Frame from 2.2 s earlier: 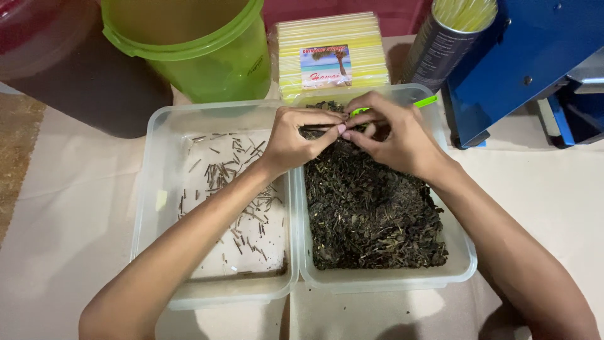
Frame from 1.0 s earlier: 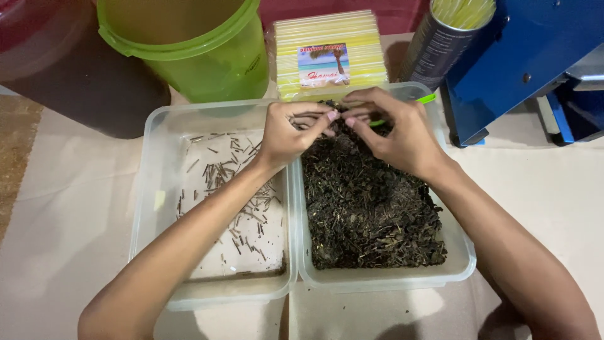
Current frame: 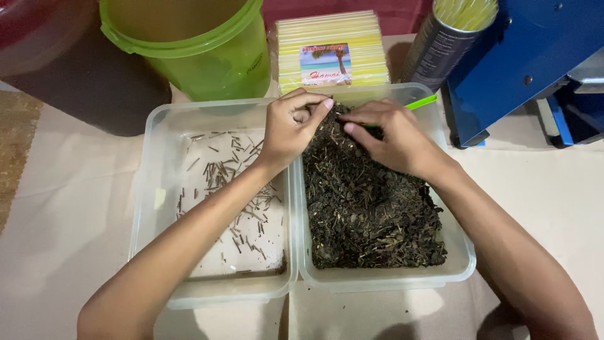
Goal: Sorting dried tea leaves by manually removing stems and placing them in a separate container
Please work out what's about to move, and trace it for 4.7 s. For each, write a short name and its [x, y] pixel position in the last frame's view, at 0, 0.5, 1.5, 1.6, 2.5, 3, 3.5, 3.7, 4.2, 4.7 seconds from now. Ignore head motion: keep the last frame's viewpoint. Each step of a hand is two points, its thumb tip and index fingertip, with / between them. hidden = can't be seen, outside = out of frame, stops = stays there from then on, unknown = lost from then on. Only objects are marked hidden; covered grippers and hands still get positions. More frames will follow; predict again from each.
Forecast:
right hand: [346, 126]/[337, 120] [342, 146]/[339, 142] [342, 137]/[338, 125] [347, 135]/[347, 122] [345, 135]/[338, 125] [343, 134]/[351, 141] [368, 180]/[353, 157] [358, 152]/[354, 149] [359, 138]/[359, 137] [361, 145]/[355, 142]

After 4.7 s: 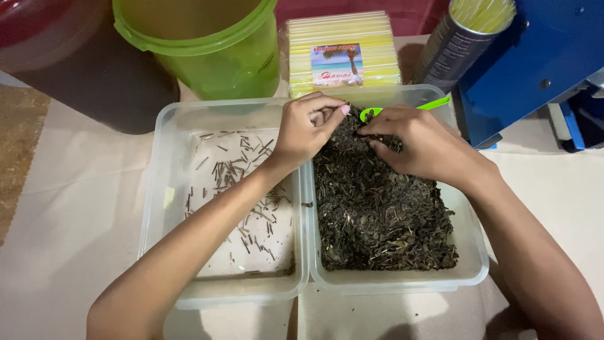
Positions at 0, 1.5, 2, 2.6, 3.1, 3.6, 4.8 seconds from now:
green plastic spoon: [375, 113] [375, 113] [375, 113] [375, 113] [375, 113] [375, 113] [403, 120]
thin tea stem: hidden [358, 127] [359, 127] [295, 146] [258, 172] hidden hidden
left hand: [347, 112]/[350, 107] [353, 127]/[359, 120] [352, 131]/[359, 123] [297, 156]/[296, 141] [256, 176]/[261, 166] [319, 177]/[325, 170] [363, 151]/[367, 144]
right hand: [374, 147]/[368, 144] [365, 133]/[360, 124] [364, 131]/[357, 130] [303, 153]/[297, 150] [272, 176]/[268, 176] [331, 191]/[318, 186] [429, 126]/[417, 112]

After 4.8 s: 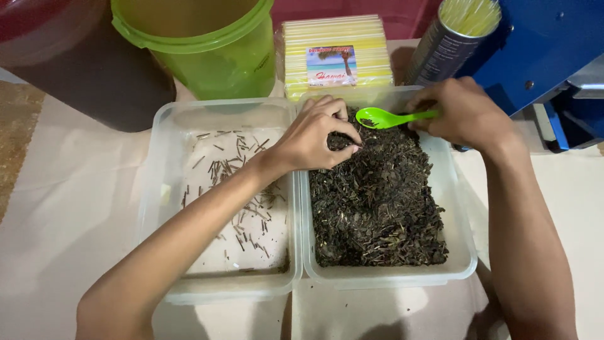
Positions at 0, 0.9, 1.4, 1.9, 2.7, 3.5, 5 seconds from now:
green plastic spoon: [394, 119] [403, 104] [408, 144] [391, 136] [391, 154] [397, 144] [393, 143]
left hand: [357, 150]/[360, 143] [348, 135]/[350, 133] [352, 129]/[357, 127] [350, 134]/[358, 131] [357, 142]/[361, 138] [351, 123]/[357, 121] [344, 114]/[351, 113]
right hand: [420, 126]/[409, 113] [415, 85]/[409, 82] [402, 113]/[412, 118] [383, 121]/[379, 122] [396, 154]/[405, 161] [394, 139]/[394, 146] [391, 146]/[389, 156]

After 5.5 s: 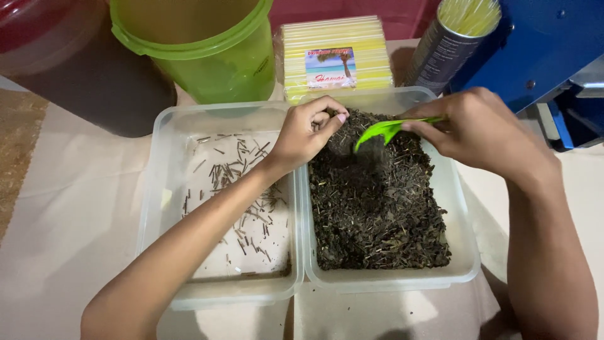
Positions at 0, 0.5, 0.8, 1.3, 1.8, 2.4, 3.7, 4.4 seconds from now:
green plastic spoon: [391, 127] [418, 146] [415, 174] [395, 183] [391, 187] [384, 249] [386, 143] [419, 177]
right hand: [407, 128]/[403, 120] [439, 138]/[452, 149] [426, 172]/[417, 175] [401, 170]/[417, 185] [405, 186]/[414, 195] [394, 251]/[399, 248] [405, 144]/[412, 165] [438, 181]/[431, 176]

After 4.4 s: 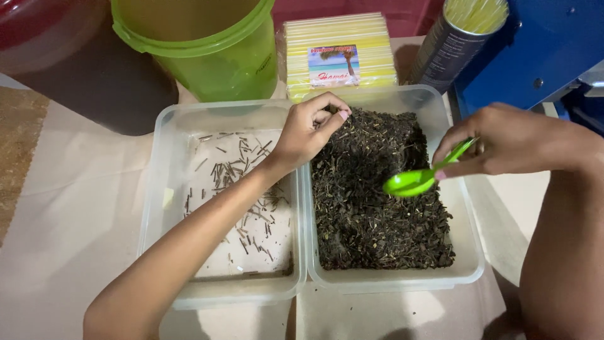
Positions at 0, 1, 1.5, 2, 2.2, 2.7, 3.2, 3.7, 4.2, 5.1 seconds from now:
green plastic spoon: [425, 176] [358, 110] stops
left hand: [347, 115]/[350, 116] [343, 108]/[354, 106] [341, 104]/[350, 106] [349, 121]/[355, 117] [354, 127]/[358, 121] [355, 133]/[361, 124] [344, 127]/[353, 115] [352, 130]/[358, 123] [348, 120]/[350, 113] [336, 100]/[338, 93]
right hand: [442, 180]/[434, 174] [380, 126]/[371, 109] [372, 146]/[354, 142] [368, 133]/[365, 133] [371, 135]/[368, 129] [364, 132]/[359, 130] [371, 127]/[366, 127] [363, 129]/[359, 132] [367, 149]/[355, 137] [357, 142]/[351, 139]

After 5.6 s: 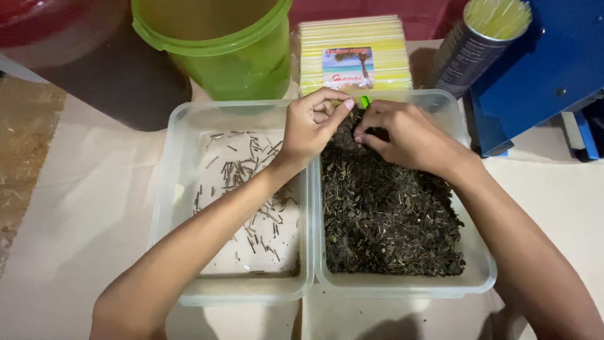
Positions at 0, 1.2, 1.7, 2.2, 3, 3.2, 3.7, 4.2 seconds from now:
green plastic spoon: [364, 103] [364, 103] [416, 109] [437, 98] [429, 111] [429, 117] [414, 140] [413, 131]
left hand: [351, 100]/[352, 93] [357, 107]/[361, 99] [355, 105]/[357, 102] stops
right hand: [363, 139]/[356, 137] [393, 109]/[389, 95] [383, 117]/[377, 106] [425, 113]/[429, 107] [406, 109]/[400, 108] [407, 113]/[397, 115] [412, 140]/[412, 143] [403, 126]/[398, 128]

